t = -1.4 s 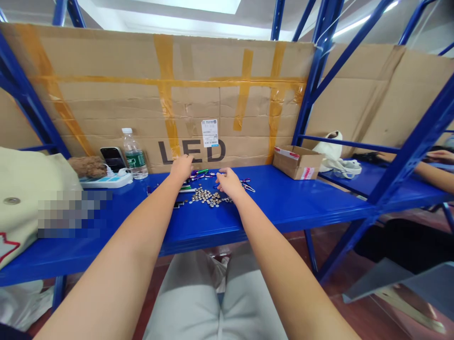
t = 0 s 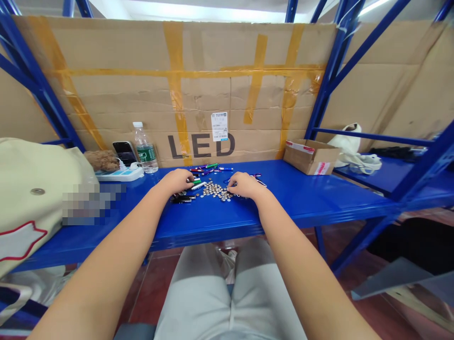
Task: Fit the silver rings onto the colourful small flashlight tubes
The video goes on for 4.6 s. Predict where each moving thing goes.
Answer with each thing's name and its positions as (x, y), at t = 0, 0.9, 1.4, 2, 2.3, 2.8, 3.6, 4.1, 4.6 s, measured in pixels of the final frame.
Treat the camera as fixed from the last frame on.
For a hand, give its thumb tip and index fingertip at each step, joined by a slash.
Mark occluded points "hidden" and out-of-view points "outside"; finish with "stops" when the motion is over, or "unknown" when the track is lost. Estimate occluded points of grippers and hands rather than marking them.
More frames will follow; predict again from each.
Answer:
green flashlight tube: (195, 181) (206, 180) stops
left hand: (192, 184)/(192, 183) (209, 182)/(212, 180) (204, 181)/(208, 178) (206, 182)/(208, 180) (206, 182)/(208, 180) (206, 184)/(208, 181) stops
right hand: (230, 190)/(229, 191) (215, 177)/(211, 175) (228, 187)/(223, 187) (227, 188)/(225, 188) (228, 183)/(227, 185) (223, 189)/(221, 189) (226, 186)/(226, 185) (223, 186)/(222, 187) (217, 177)/(216, 177)

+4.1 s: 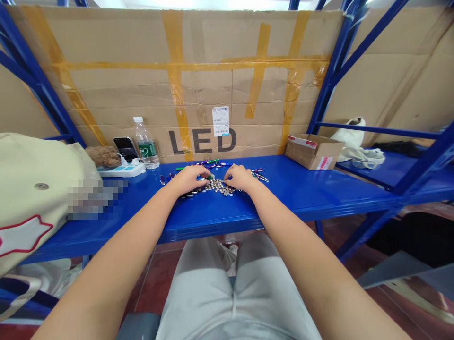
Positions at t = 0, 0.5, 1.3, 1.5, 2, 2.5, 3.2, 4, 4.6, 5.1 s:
right hand: (225, 181)/(224, 182) (219, 172)/(218, 172) (227, 183)/(223, 183) (227, 184)/(223, 185) unknown

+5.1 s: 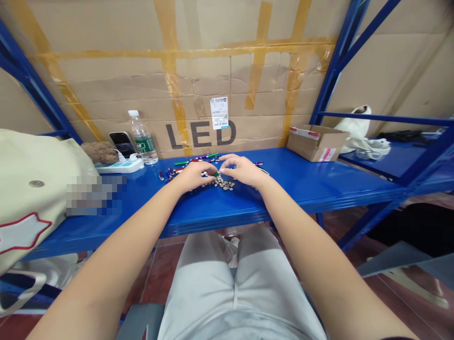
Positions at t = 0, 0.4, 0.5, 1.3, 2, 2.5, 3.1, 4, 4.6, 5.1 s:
green flashlight tube: (214, 175) (210, 171) (211, 170) (210, 166) (210, 162) (214, 163) (212, 167) (219, 166) (215, 165) (214, 166)
left hand: (215, 177)/(216, 175) (212, 176)/(213, 172) (211, 176)/(213, 171) (209, 173)/(214, 168) (215, 165)/(219, 162) (214, 166)/(220, 166) (217, 169)/(218, 170) (218, 169)/(222, 165) (217, 167)/(218, 164) (216, 168)/(216, 166)
right hand: (220, 170)/(220, 172) (248, 171)/(249, 173) (253, 177)/(254, 178) (216, 162)/(222, 165) (220, 159)/(224, 167) (219, 161)/(225, 168) (220, 163)/(222, 170) (221, 157)/(228, 171) (262, 169)/(256, 172) (268, 167)/(259, 169)

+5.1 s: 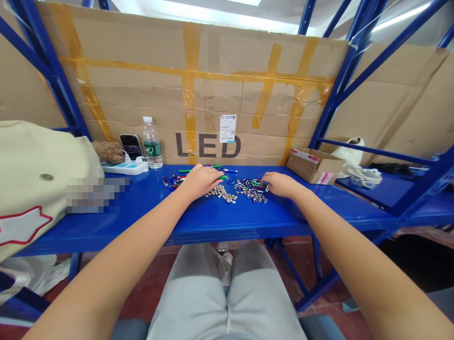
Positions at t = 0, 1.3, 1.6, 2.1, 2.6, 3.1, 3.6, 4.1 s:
green flashlight tube: (221, 178) (222, 174) (221, 176) (224, 173) (220, 164) stops
silver flashlight tube: hidden hidden hidden hidden (202, 185) (202, 185) (212, 176) (220, 182)
left hand: (223, 180)/(222, 177) (224, 174)/(224, 175) (222, 179)/(223, 177) (223, 176)/(224, 174) (217, 163)/(216, 164) (198, 179)/(196, 178) (213, 178)/(212, 177) (222, 186)/(222, 184)
right hand: (270, 184)/(261, 185) (223, 183)/(224, 181) (230, 176)/(230, 179) (230, 176)/(228, 184) (240, 168)/(239, 170) (239, 184)/(234, 185) (236, 200)/(233, 197) (234, 189)/(233, 188)

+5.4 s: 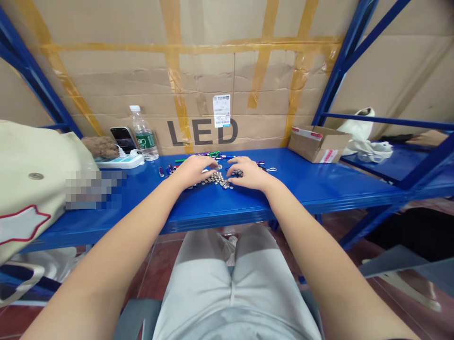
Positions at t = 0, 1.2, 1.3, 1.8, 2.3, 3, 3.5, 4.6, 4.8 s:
right hand: (231, 181)/(227, 178) (232, 177)/(230, 177) (233, 185)/(231, 184) (230, 179)/(229, 180) (230, 164)/(230, 162) (227, 187)/(225, 186) (229, 188)/(227, 185) (227, 164)/(225, 167) (230, 161)/(227, 164)

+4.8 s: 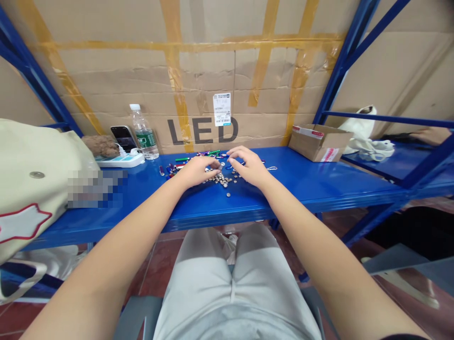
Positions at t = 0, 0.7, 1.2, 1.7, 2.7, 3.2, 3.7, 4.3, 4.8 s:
right hand: (230, 160)/(227, 163) (234, 192)/(237, 191) (222, 165)/(224, 165) (221, 182)/(224, 180) (227, 161)/(220, 162) (219, 162)/(216, 160) (223, 160)/(220, 157) (225, 168)/(223, 172) (223, 161)/(228, 171)

